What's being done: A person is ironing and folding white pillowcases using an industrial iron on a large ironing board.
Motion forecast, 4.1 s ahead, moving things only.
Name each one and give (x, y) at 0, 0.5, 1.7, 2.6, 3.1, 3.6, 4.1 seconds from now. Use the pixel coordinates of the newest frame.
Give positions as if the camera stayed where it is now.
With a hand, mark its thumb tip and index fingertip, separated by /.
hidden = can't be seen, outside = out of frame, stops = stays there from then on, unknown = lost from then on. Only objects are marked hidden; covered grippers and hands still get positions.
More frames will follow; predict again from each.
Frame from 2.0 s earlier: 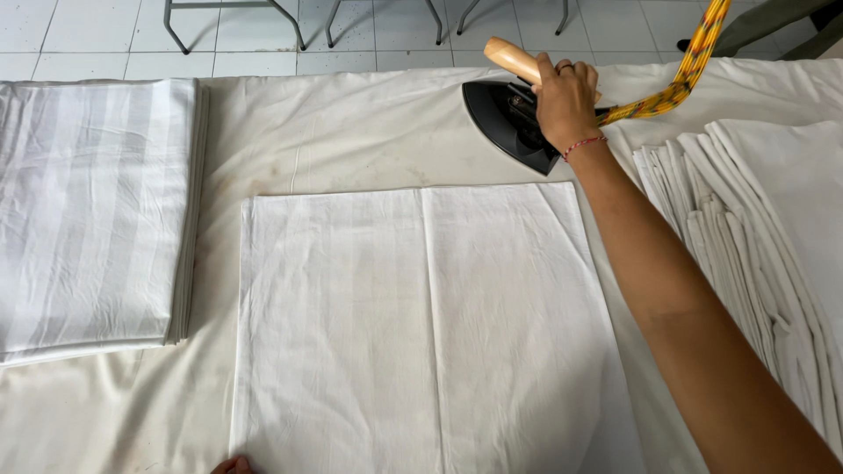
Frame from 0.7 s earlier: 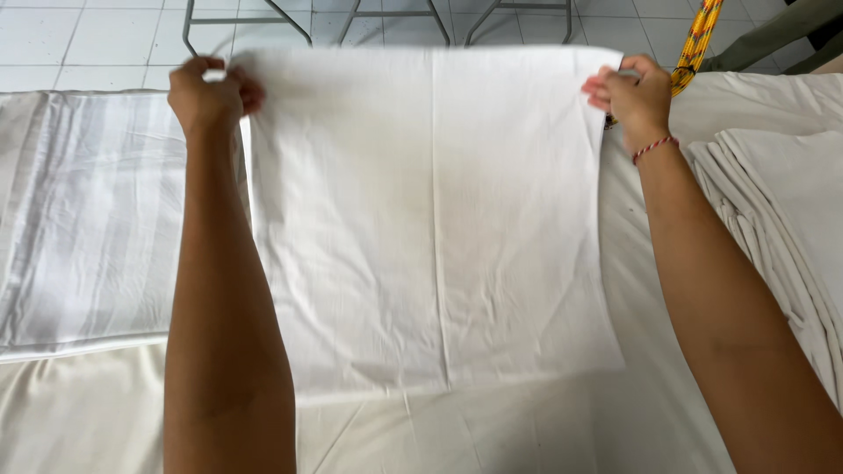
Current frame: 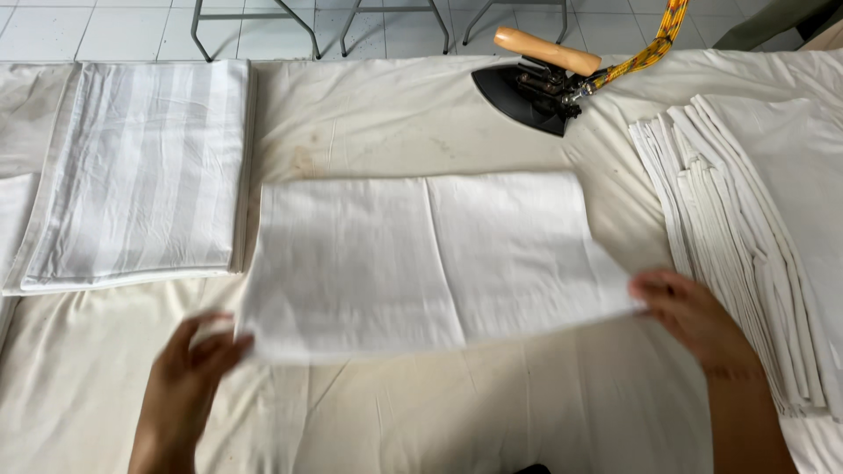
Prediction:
white striped pillowcase: (441, 270) (444, 370) (439, 328) (439, 323) (450, 288) stops
left hand: (246, 346)/(233, 328) (227, 469)/(239, 465) (261, 210)/(263, 207) (281, 204)/(276, 210) (294, 150)/(285, 150) (418, 189)/(407, 167) (406, 305)/(397, 271)
right hand: (640, 300)/(632, 293) (657, 437)/(646, 431) (591, 198)/(608, 201) (562, 187)/(575, 170) (567, 150)/(575, 149) (479, 184)/(474, 159) (462, 278)/(461, 244)

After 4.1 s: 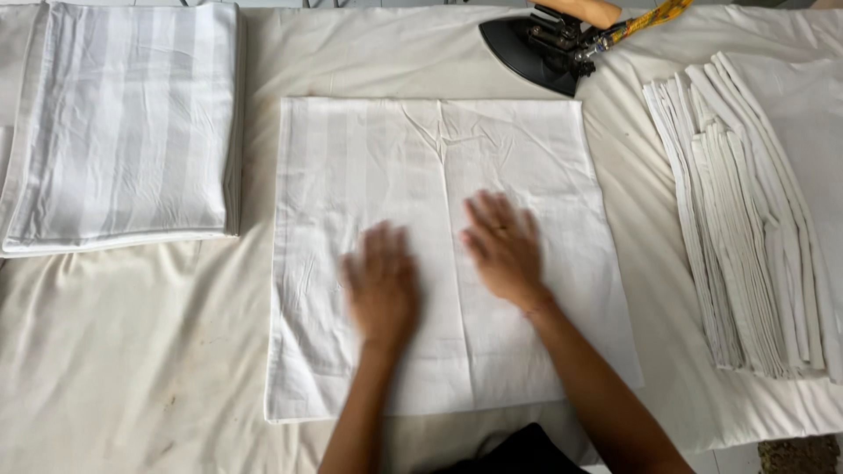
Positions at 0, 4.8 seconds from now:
black iron with wooden handle: (545, 43) (589, 137)
right hand: (466, 245)/(466, 209) (604, 108)/(617, 99)

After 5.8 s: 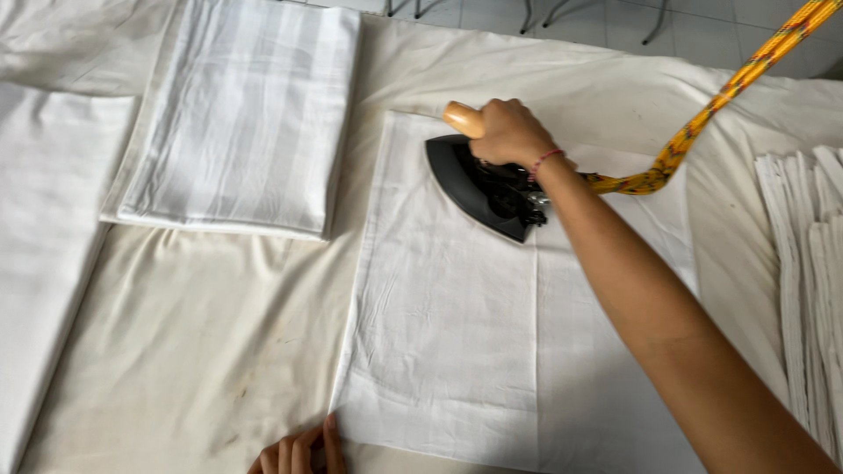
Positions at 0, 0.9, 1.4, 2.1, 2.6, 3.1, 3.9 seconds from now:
black iron with wooden handle: (487, 178) (493, 205) (692, 267) (601, 273) (427, 276) (430, 287) (696, 357)
right hand: (486, 155)/(488, 142) (485, 178)/(487, 164) (708, 242)/(730, 242) (607, 254)/(611, 257) (426, 254)/(425, 252) (419, 267)/(414, 257) (705, 324)/(721, 341)

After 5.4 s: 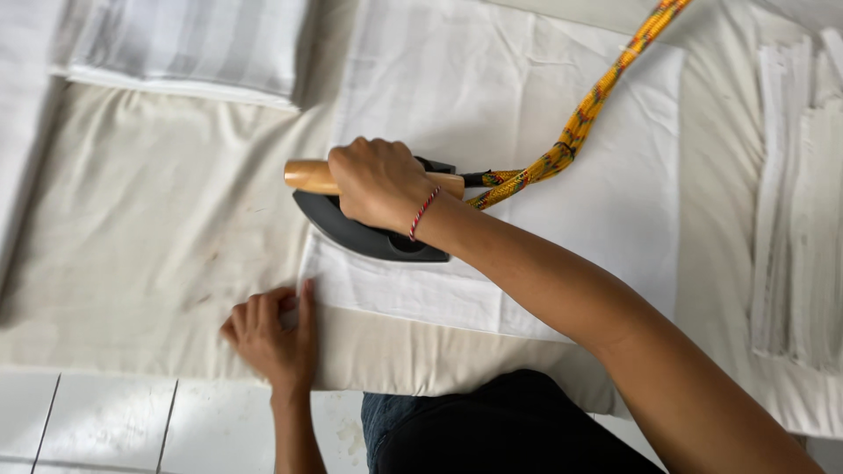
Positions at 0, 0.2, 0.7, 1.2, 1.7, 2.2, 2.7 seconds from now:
black iron with wooden handle: (375, 213) (456, 230) (657, 295) (606, 286) (418, 270) (311, 264) (461, 263)
left hand: (308, 290)/(294, 304) (303, 288)/(287, 300) (297, 288)/(285, 305) (302, 284)/(292, 302) (278, 297)/(283, 313) (230, 325)/(247, 345) (245, 313)/(255, 331)
right hand: (364, 192)/(357, 188) (454, 217)/(451, 215) (688, 280)/(693, 291) (621, 270)/(640, 283) (404, 268)/(409, 262) (280, 248)/(285, 252) (457, 250)/(455, 250)

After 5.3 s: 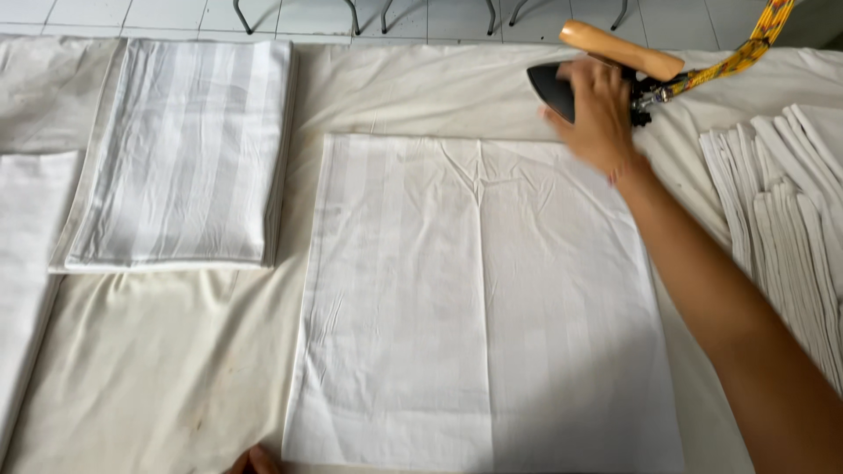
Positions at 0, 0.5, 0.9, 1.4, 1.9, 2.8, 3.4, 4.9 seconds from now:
white striped pillowcase: (482, 296) (482, 296) (487, 293) (481, 274) (507, 276) (531, 152) (499, 292) (487, 354)
right hand: (543, 117)/(562, 83) outside (501, 460)/(488, 468) (487, 444)/(489, 452) (576, 458)/(577, 471) (742, 225)/(746, 225) (663, 383)/(681, 415) (633, 264)/(649, 262)

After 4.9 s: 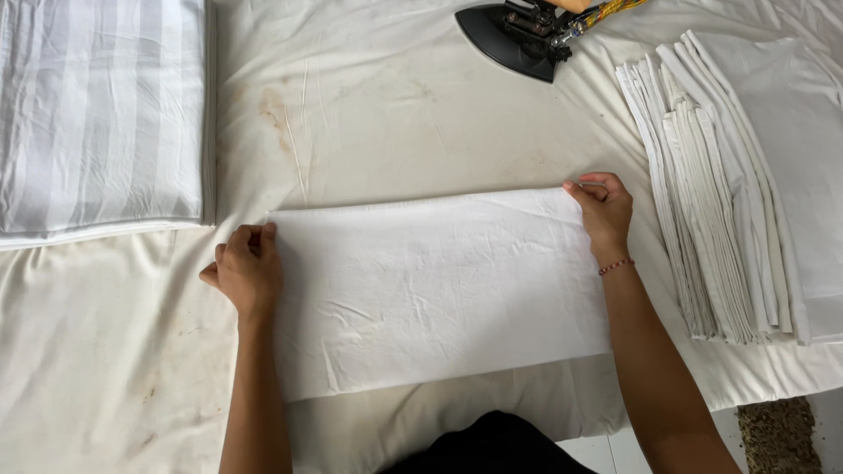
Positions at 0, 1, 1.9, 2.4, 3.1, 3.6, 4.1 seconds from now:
black iron with wooden handle: (520, 32) (520, 32) (520, 32) (520, 32) (513, 52) (529, 132) (411, 243)
left hand: (273, 234)/(267, 248) (289, 381)/(264, 415) (296, 263)/(271, 238) (286, 401)/(261, 391) (273, 424)/(259, 407) (266, 396)/(257, 411) (265, 392)/(272, 414)
right hand: (566, 191)/(580, 187) (592, 342)/(636, 367) (552, 212)/(567, 186) (535, 42)/(543, 4) (491, 19)/(519, 16) (504, 117)/(523, 99) (401, 230)/(394, 219)

